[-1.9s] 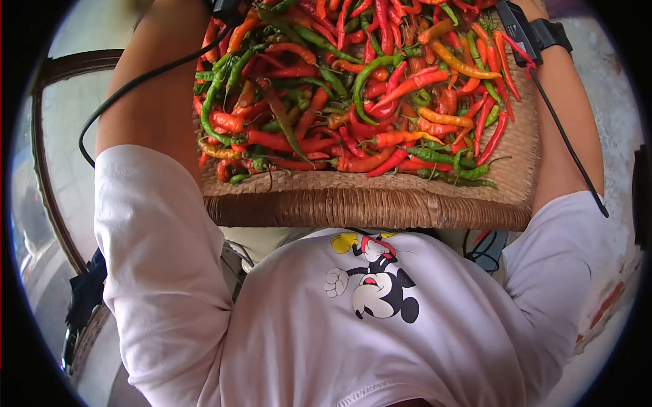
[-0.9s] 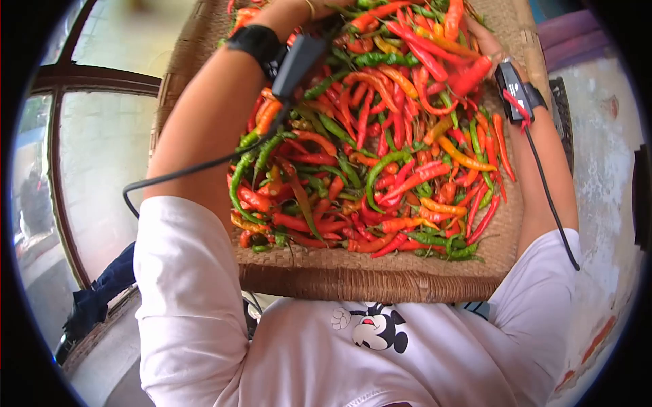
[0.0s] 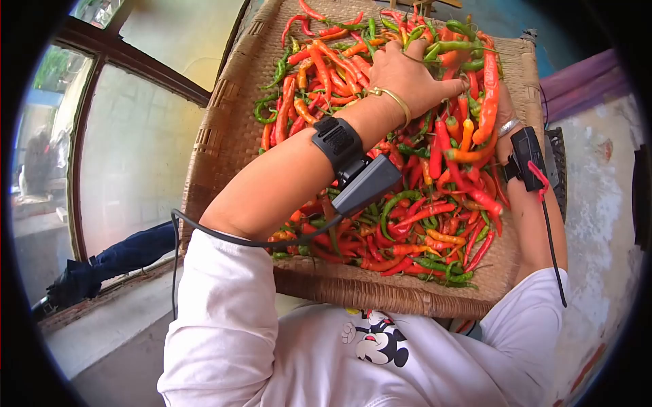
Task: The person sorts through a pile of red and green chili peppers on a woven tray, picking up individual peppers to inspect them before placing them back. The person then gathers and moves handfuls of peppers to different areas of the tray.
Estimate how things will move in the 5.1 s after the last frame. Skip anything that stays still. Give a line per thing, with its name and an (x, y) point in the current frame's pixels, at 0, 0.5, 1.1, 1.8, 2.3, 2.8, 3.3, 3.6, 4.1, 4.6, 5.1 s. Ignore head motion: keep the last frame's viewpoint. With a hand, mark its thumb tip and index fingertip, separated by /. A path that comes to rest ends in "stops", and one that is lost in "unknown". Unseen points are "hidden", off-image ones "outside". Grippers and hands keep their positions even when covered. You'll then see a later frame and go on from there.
bunch of red and green chilies: (453, 102) (469, 199) (425, 212) (425, 212) (425, 212) (425, 212) (425, 212) hidden hidden hidden hidden
bunch of mostly red and orange chilies: hidden hidden (348, 114) (364, 78) (372, 98) (356, 81) (329, 146) (325, 191) (326, 214) hidden hidden
left hand: (459, 90)/(420, 41) (451, 236)/(459, 168) (306, 207)/(303, 172) (357, 70)/(338, 35) (362, 83)/(343, 62) (367, 79)/(356, 67) (330, 85)/(328, 53) (291, 184)/(284, 138) (387, 287)/(412, 269) (408, 218)/(423, 189) (403, 163)/(405, 132)
right hand: (491, 66)/(457, 57) (525, 182)/(482, 158) (522, 230)/(516, 222) (502, 154)/(496, 150) (454, 118)/(455, 118) (359, 71)/(363, 67) (342, 99)/(327, 82) (396, 233)/(399, 186) (436, 299)/(456, 275) (449, 218)/(459, 177) (455, 185)/(473, 148)

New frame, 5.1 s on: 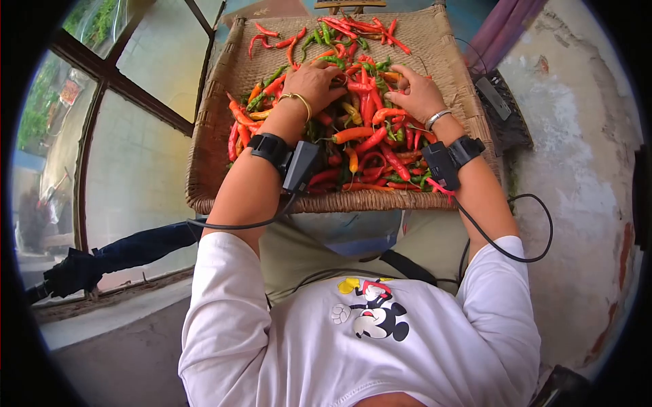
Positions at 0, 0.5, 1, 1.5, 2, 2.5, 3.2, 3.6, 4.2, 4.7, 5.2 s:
curved green chili: hidden hidden hidden (371, 68) (370, 85) (395, 36) stops
long curved red chili: hidden hidden hidden hidden hidden hidden hidden (360, 82) (359, 77) (365, 98) (283, 5)
left hand: (344, 93)/(341, 75) (356, 119)/(352, 112) (333, 96)/(339, 87) (346, 101)/(350, 79) (358, 89)/(356, 82) (354, 114)/(360, 103) (351, 129)/(358, 123) (344, 79)/(348, 75) (338, 71)/(345, 67) (328, 62)/(335, 66) (255, 4)/(259, 7)
right hand: (389, 98)/(393, 73) (383, 124)/(389, 106) (402, 95)/(413, 93) (392, 53)/(390, 51) (387, 64)/(372, 73) (416, 46)/(400, 51) (372, 90)/(370, 85) (374, 80)/(367, 68) (371, 87)/(364, 90) (374, 85)/(363, 102) (385, 74)/(376, 83)

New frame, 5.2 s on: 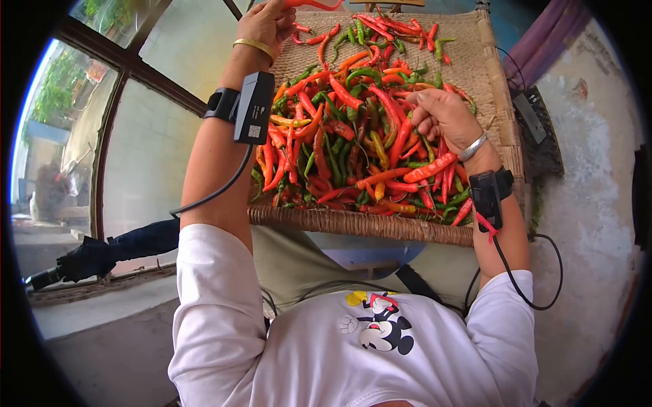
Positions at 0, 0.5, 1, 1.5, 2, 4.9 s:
long curved red chili: (311, 3) (323, 42) (328, 48) (286, 52) (241, 12) hidden
left hand: (279, 1)/(284, 4) (293, 46)/(296, 39) (293, 46)/(300, 44) (316, 44)/(319, 46) (247, 18)/(249, 18) unknown
right hand: (422, 91)/(410, 100) (412, 102)/(403, 108) (408, 106)/(399, 109) (413, 102)/(406, 101) (410, 96)/(405, 99) unknown

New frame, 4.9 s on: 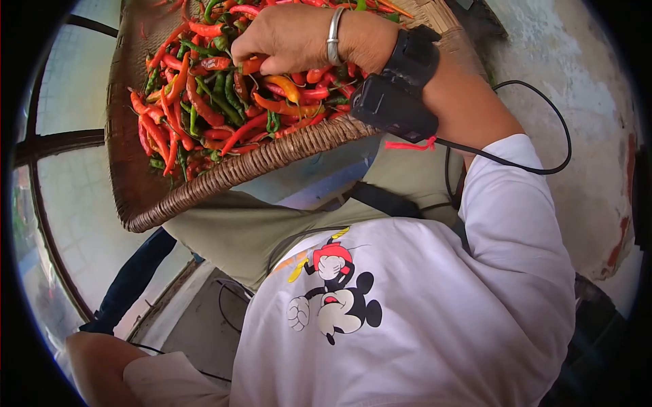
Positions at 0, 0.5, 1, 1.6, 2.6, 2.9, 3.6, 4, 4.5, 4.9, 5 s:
tapered orange chili: hidden hidden (240, 38) outside hidden hidden hidden hidden hidden hidden hidden
slender orange-red chili: hidden hidden hidden hidden (227, 17) (229, 15) outside hidden hidden hidden hidden
thick red chili: hidden hidden (281, 49) (281, 49) (281, 49) (281, 49) (281, 49) (281, 51) (249, 3) outside outside

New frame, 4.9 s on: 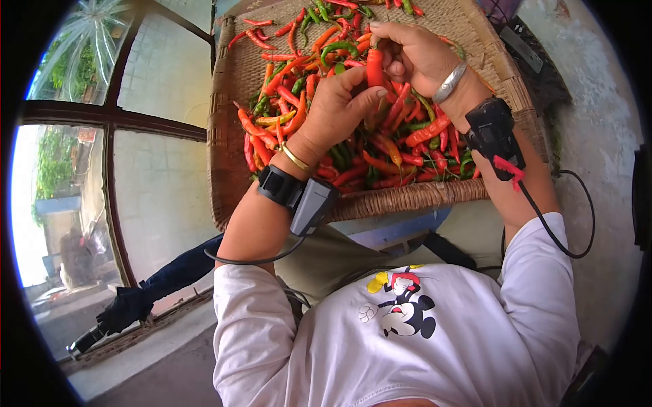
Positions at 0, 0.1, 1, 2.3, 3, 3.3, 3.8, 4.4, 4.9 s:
wrinkled orange-red chili: (428, 131) (428, 131) (443, 124) hidden hidden hidden hidden hidden hidden
brownish orange chili: hidden hidden hidden hidden (393, 100) (396, 107) (403, 73) hidden hidden
left hand: (385, 92)/(383, 87) (383, 90)/(384, 85) (422, 137)/(430, 119) (366, 93)/(387, 81) (379, 81)/(384, 65) (386, 90)/(355, 22) (404, 99)/(397, 65) (259, 33)/(271, 34) (316, 81)/(300, 82)
right hand: (377, 25)/(377, 46) (383, 25)/(380, 45) (410, 47)/(418, 53) (412, 94)/(410, 88) (395, 80)/(401, 76) (380, 80)/(383, 88) (404, 51)/(401, 60) (428, 23)/(413, 38) (407, 44)/(395, 58)

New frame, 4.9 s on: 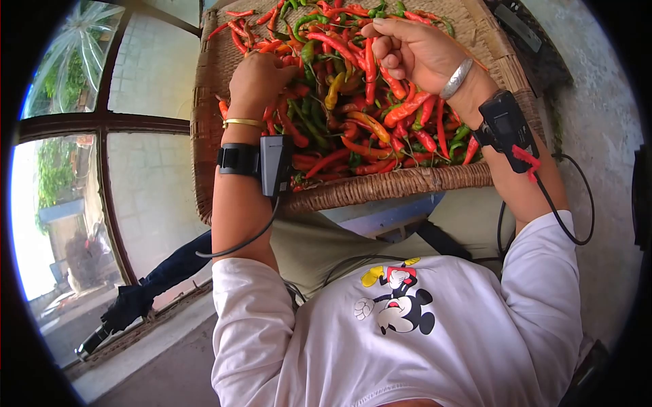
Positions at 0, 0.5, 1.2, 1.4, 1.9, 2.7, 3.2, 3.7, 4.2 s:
small red chili: (285, 63) (290, 33) (276, 24) hidden hidden hidden hidden hidden hidden
pointed orange-red chili: hidden hidden hidden hidden hidden (347, 28) (297, 32) hidden hidden
left hand: (294, 68)/(278, 71) (288, 33)/(293, 38) (284, 26)/(297, 37) (207, 29)/(222, 24) (250, 73)/(244, 67) (346, 55)/(349, 43) (290, 30)/(298, 40) (348, 87)/(335, 75) (331, 73)/(324, 67)
right hand: (380, 22)/(369, 37) (353, 54)/(353, 66) (343, 60)/(351, 62) (350, 47)/(355, 56) (349, 62)/(358, 68) (341, 79)/(349, 72) (338, 74)/(341, 63) (354, 66)/(351, 60) (354, 72)/(353, 62)

